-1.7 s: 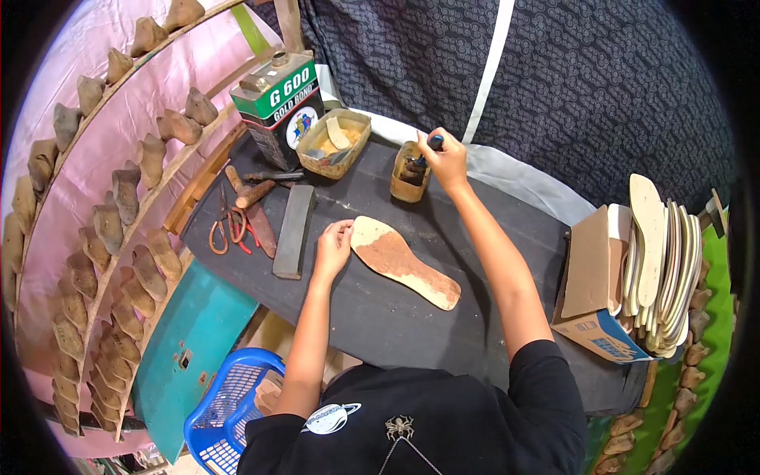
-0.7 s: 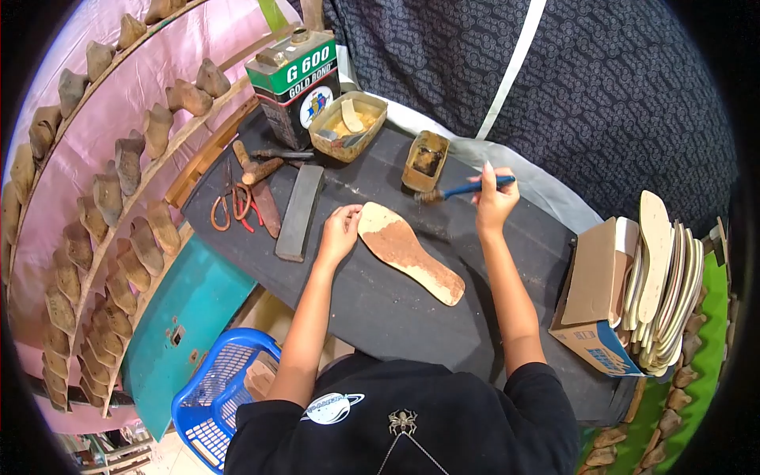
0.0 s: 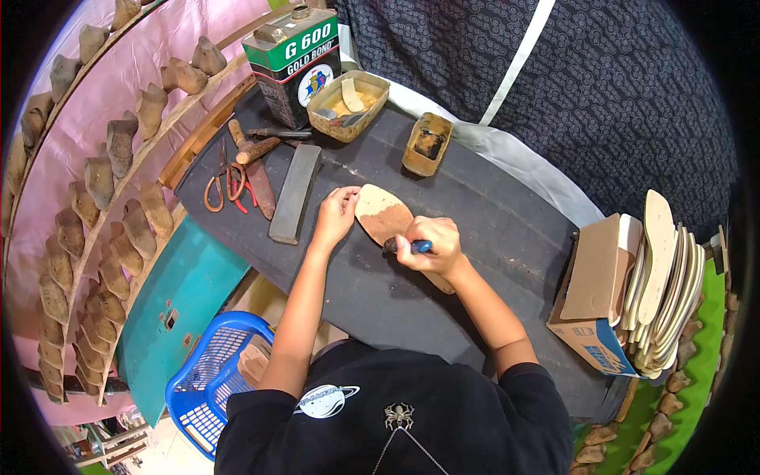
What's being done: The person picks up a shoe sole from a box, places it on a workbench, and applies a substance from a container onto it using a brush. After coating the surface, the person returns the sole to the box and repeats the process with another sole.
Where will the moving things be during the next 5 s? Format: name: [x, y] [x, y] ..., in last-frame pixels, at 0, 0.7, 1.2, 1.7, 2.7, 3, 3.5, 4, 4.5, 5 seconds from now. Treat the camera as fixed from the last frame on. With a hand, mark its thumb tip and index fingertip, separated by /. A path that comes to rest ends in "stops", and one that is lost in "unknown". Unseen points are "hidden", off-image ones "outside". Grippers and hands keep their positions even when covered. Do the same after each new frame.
blue-handled glue brush: [410, 246] [410, 255] [430, 251] [442, 256] [465, 276] [446, 255] [469, 270] [470, 292] [474, 292] [470, 275]
right hand: [402, 235]/[414, 242] [404, 248]/[418, 253] [433, 242]/[445, 249] [444, 246]/[455, 251] [465, 257]/[475, 265] [457, 248]/[463, 255] [473, 257]/[480, 265] [473, 282]/[482, 289] [479, 282]/[488, 292] [479, 266]/[484, 274]

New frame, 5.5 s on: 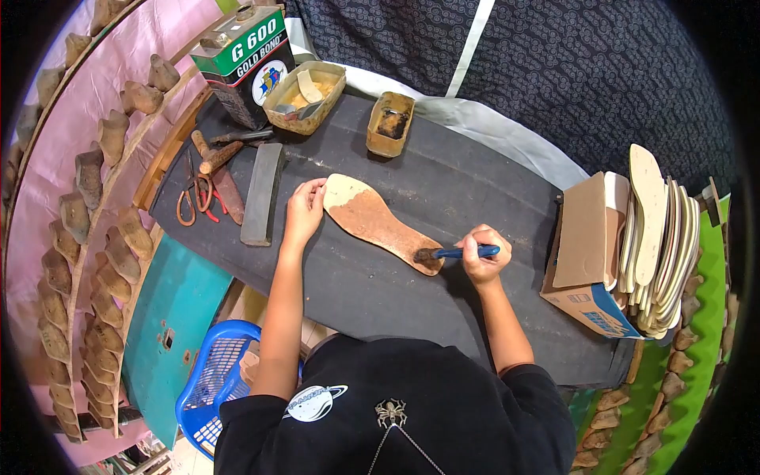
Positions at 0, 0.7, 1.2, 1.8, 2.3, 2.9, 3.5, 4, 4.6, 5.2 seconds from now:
blue-handled glue brush: [455, 253] [453, 280] [469, 272] [471, 266] [480, 238] [473, 225] [417, 118] [403, 124] stops
tan shoe sole: [381, 224] [381, 224] [381, 224] [381, 224] [381, 224] [381, 224] [381, 224] [381, 224] [378, 225] [347, 285]
left hand: [322, 188]/[324, 182] [321, 188]/[323, 182] [321, 188]/[323, 181] [322, 188]/[323, 182] [321, 188]/[324, 182] [321, 188]/[323, 181] [322, 188]/[324, 182] [322, 188]/[322, 182] [316, 187]/[315, 177] [269, 239]/[269, 223]
right hand: [463, 236]/[471, 245] [456, 271]/[467, 279] [481, 259]/[486, 268] [481, 253]/[487, 262] [493, 216]/[496, 228] [481, 198]/[485, 212] [423, 120]/[428, 116] [412, 126]/[411, 121] [439, 187]/[446, 174] [408, 228]/[405, 221]

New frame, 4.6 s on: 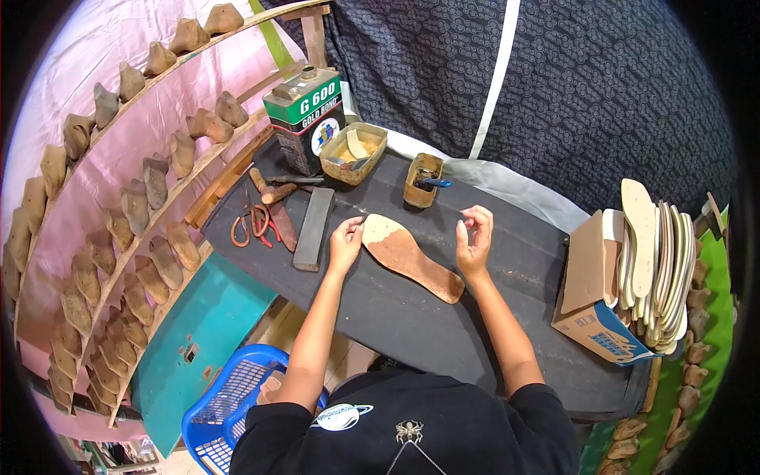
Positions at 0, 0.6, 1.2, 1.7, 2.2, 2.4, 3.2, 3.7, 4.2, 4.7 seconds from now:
tan shoe sole: [411, 260] [390, 288] [395, 457] outside [248, 438] [253, 426] [279, 415] [276, 415] [249, 441] hidden
left hand: [361, 227]/[360, 219] [329, 254]/[329, 242] [340, 398]/[338, 382] [273, 442]/[279, 434] [213, 417]/[219, 415] [225, 410]/[230, 409] [255, 401]/[258, 402] [258, 408]/[258, 406] [255, 397]/[253, 387] [434, 382]/[439, 365]
right hand: [461, 224]/[466, 213] [438, 251]/[435, 247] [399, 384]/[389, 371] [308, 429]/[306, 424] [263, 413]/[262, 408] [265, 416]/[264, 410] [270, 404]/[265, 397] [273, 400]/[269, 389] [285, 408]/[279, 393] [456, 404]/[466, 385]

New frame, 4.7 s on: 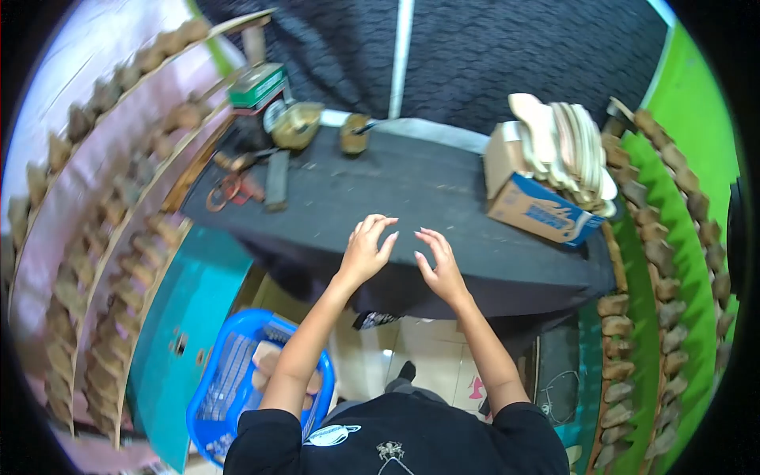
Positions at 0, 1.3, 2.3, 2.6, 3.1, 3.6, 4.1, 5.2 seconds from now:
blue-handled glue brush: [366, 128] [366, 128] [366, 128] [366, 128] [366, 128] [364, 127] [369, 122] [356, 172]
tan shoe sole: [537, 126] [539, 126] [366, 168] [349, 175] [355, 175] [359, 173] [359, 172] [352, 163]
left hand: [394, 236]/[393, 221] [532, 131]/[527, 130] [307, 167]/[325, 169] [300, 181]/[311, 183] [310, 179]/[318, 180] [315, 181]/[322, 183] [316, 180]/[324, 182] [315, 180]/[315, 185]
right hand: [419, 257]/[420, 235] [541, 159]/[559, 146] [412, 204]/[411, 177] [397, 203]/[390, 181] [371, 133]/[376, 118] [364, 124]/[366, 122] [372, 122]/[373, 117] [364, 167]/[363, 162]

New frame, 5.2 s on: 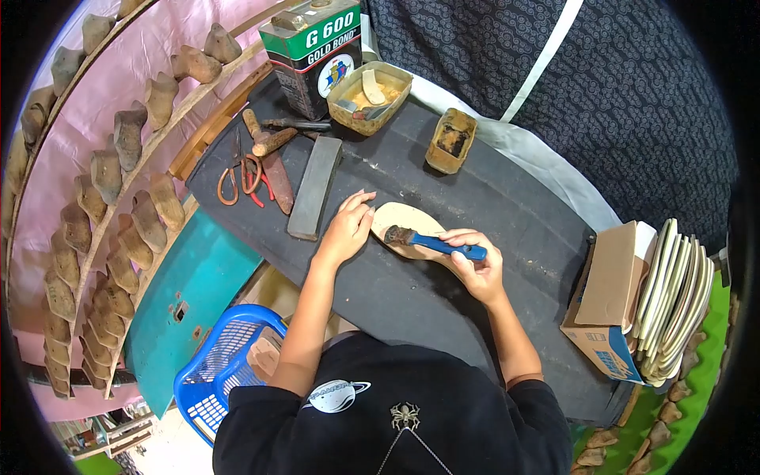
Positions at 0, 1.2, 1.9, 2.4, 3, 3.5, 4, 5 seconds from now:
blue-handled glue brush: [435, 243] [435, 268] [445, 274] [444, 265] [439, 252] [438, 244] [468, 261] [447, 243]
right hand: [451, 253]/[453, 244] [442, 279]/[445, 272] [454, 278]/[456, 276] [452, 270]/[457, 266] [453, 260]/[455, 253] [455, 253]/[457, 246] [485, 258]/[485, 259] [459, 248]/[461, 243]

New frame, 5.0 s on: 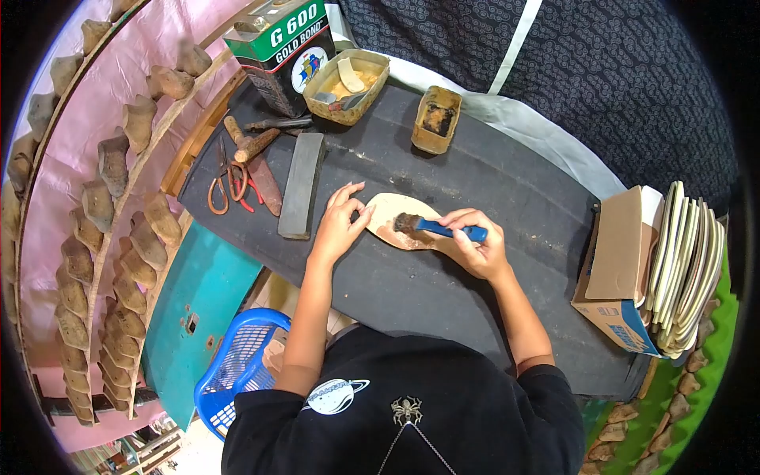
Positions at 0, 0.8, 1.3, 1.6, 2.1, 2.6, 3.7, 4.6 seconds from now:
blue-handled glue brush: [441, 228] [474, 233] [453, 224] [474, 226] [484, 228] [468, 224] [455, 208] [493, 213]
right hand: [452, 232]/[453, 227] [484, 222]/[486, 226] [467, 222]/[468, 222] [493, 219]/[491, 222] [502, 214]/[498, 220] [484, 215]/[482, 217] [471, 207]/[469, 204] [511, 193]/[506, 200]

